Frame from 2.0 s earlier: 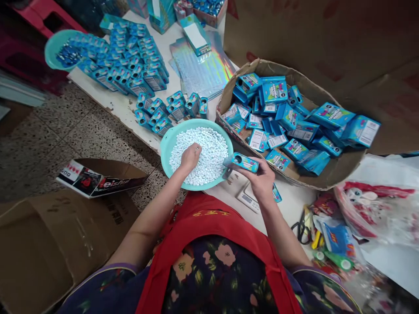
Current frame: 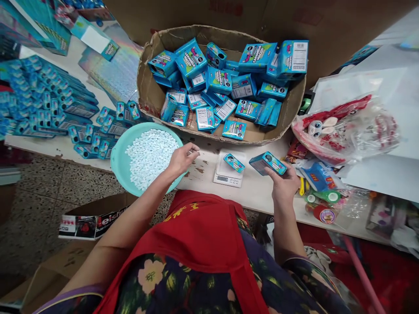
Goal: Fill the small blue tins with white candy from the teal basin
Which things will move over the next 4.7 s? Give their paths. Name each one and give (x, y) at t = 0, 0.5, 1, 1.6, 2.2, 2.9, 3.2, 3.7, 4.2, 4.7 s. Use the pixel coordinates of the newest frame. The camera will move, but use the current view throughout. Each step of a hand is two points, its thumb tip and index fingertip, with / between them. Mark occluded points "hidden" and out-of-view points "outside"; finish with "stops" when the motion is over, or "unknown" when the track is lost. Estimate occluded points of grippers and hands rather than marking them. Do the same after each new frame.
small blue tin: (270, 164) (266, 165) (248, 165) (240, 158) (218, 153) (240, 164) (239, 166) (239, 166) (240, 166) (212, 161)
small blue tin: (234, 163) (234, 165) (93, 144) (102, 164) stops
left hand: (199, 154)/(199, 152) (223, 164)/(229, 165) (89, 159)/(88, 160) (102, 173)/(99, 165) (141, 167)/(143, 166) (102, 169)/(105, 164) (131, 159)/(135, 157) (159, 161)/(160, 160) (154, 161)/(156, 159) (166, 174)/(161, 152)
right hand: (266, 167)/(278, 161) (261, 170)/(272, 163) (243, 168)/(253, 161) (228, 162)/(240, 153) (208, 160)/(216, 150) (230, 169)/(242, 161) (235, 173)/(247, 162) (260, 173)/(265, 168) (234, 171)/(242, 161) (201, 171)/(207, 158)

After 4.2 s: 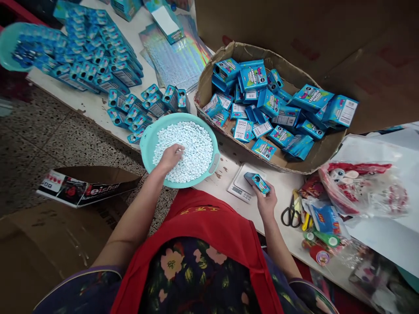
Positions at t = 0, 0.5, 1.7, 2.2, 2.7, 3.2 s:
small blue tin: (257, 183) (242, 171) (135, 108) (133, 103) hidden hidden
small blue tin: (136, 137) (136, 137) (143, 135) (139, 129) hidden hidden
bunch of blue tins: (128, 112) (128, 112) (102, 117) (94, 111) (82, 93) (6, 64)
left hand: (183, 152)/(185, 150) (203, 170)/(206, 148) (145, 143)/(111, 132) (145, 134)/(111, 127) (132, 120)/(105, 111) (147, 115)/(135, 93)
right hand: (255, 187)/(263, 180) (236, 178)/(243, 168) (146, 134)/(129, 116) (139, 124)/(114, 110) (126, 109)/(103, 92) (186, 110)/(185, 86)

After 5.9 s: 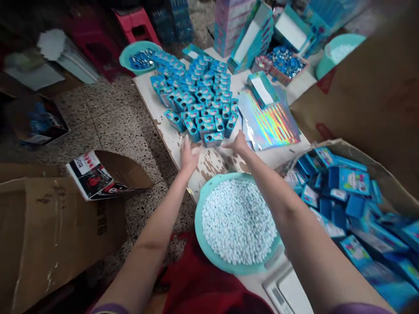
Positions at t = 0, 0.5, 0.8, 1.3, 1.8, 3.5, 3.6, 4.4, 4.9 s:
small blue tin: hidden hidden hidden (344, 228) outside (265, 309) (263, 295) (282, 311) (253, 262)
left hand: (202, 151)/(190, 139) (235, 213)/(222, 196) (255, 212)/(240, 198) (250, 207)/(244, 200) (247, 212)/(243, 201) (278, 295)/(273, 286) (281, 284)/(270, 296) (243, 237)/(240, 230) (276, 242)/(269, 239)
right hand: (221, 144)/(235, 129) (371, 253)/(380, 244) unknown

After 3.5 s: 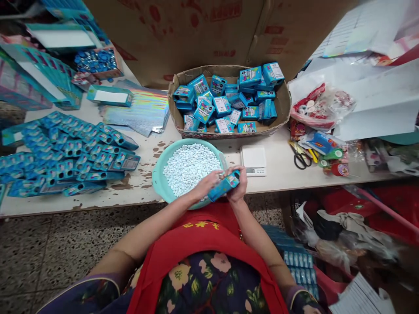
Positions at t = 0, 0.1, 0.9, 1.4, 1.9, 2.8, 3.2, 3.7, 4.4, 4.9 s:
small blue tin: (225, 186) (216, 184) (230, 177) (201, 181) (198, 179) (205, 177) (206, 175) (217, 175) (200, 179) (203, 173)
handful of white candy: hidden hidden hidden (181, 173) (184, 172) (191, 168) hidden hidden hidden hidden
left hand: (218, 175)/(223, 174) (215, 170)/(224, 179) (202, 176)/(199, 177) (182, 162)/(184, 165) (185, 156)/(187, 165) (190, 155)/(195, 157) (185, 147)/(190, 150) (207, 168)/(204, 169) (182, 156)/(184, 160) (188, 153)/(188, 154)

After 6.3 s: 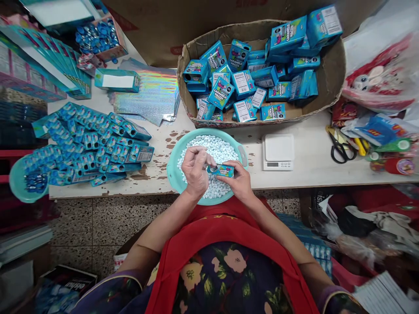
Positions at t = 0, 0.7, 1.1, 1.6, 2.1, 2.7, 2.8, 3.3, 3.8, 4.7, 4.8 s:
small blue tin: (221, 171) (232, 172) (290, 148) stops
small blue tin: (273, 112) (273, 112) (273, 112) (273, 112) (274, 94) (261, 185) (258, 182) (251, 176) (264, 178) (227, 171) (227, 169)
left hand: (205, 150)/(206, 152) (206, 146)/(206, 144) (223, 155)/(218, 152) (218, 151)/(216, 154) (214, 149)/(215, 151) (213, 149)/(214, 153) (213, 150)/(214, 153) (212, 149)/(214, 152) (206, 145)/(208, 149) (214, 143)/(213, 148) (213, 143)/(214, 149)
right hand: (217, 176)/(222, 165) (233, 182)/(237, 167) (290, 150)/(299, 146) (275, 105)/(284, 102) (268, 100)/(277, 84) (264, 185)/(264, 177) (262, 182)/(261, 176) (253, 185)/(253, 170) (260, 183)/(268, 174) (221, 174)/(224, 163) (222, 174)/(224, 164)

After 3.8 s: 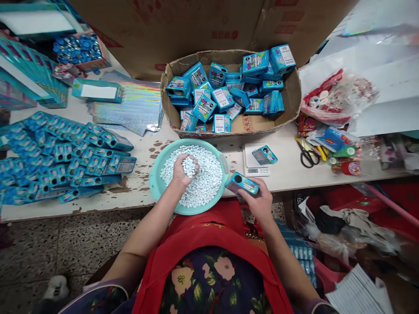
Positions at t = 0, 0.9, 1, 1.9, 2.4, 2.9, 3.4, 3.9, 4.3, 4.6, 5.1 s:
small blue tin: (242, 184) (207, 180) (207, 177) (205, 178) (208, 185) (217, 179) (200, 184) (203, 183) (207, 184) stops
handful of white candy: (189, 166) (193, 171) (194, 171) (194, 175) hidden hidden hidden hidden hidden hidden hidden
handful of white candy: hidden hidden hidden hidden hidden hidden (182, 177) (187, 175) (191, 179) (193, 178) hidden
left hand: (188, 155)/(190, 159) (193, 154)/(193, 158) (193, 153)/(194, 159) (193, 159)/(195, 162) (183, 151)/(188, 154) (205, 168)/(199, 170) (179, 163)/(181, 163) (183, 160)/(187, 167) (187, 160)/(192, 169) (189, 159)/(196, 168) (180, 153)/(188, 157)
right hand: (238, 189)/(245, 180) (203, 182)/(204, 172) (203, 182)/(205, 172) (202, 184)/(204, 173) (205, 189)/(207, 177) (214, 185)/(218, 173) (197, 188)/(198, 178) (199, 187)/(200, 177) (202, 186)/(203, 175) (204, 186)/(205, 175) (205, 187)/(208, 176)

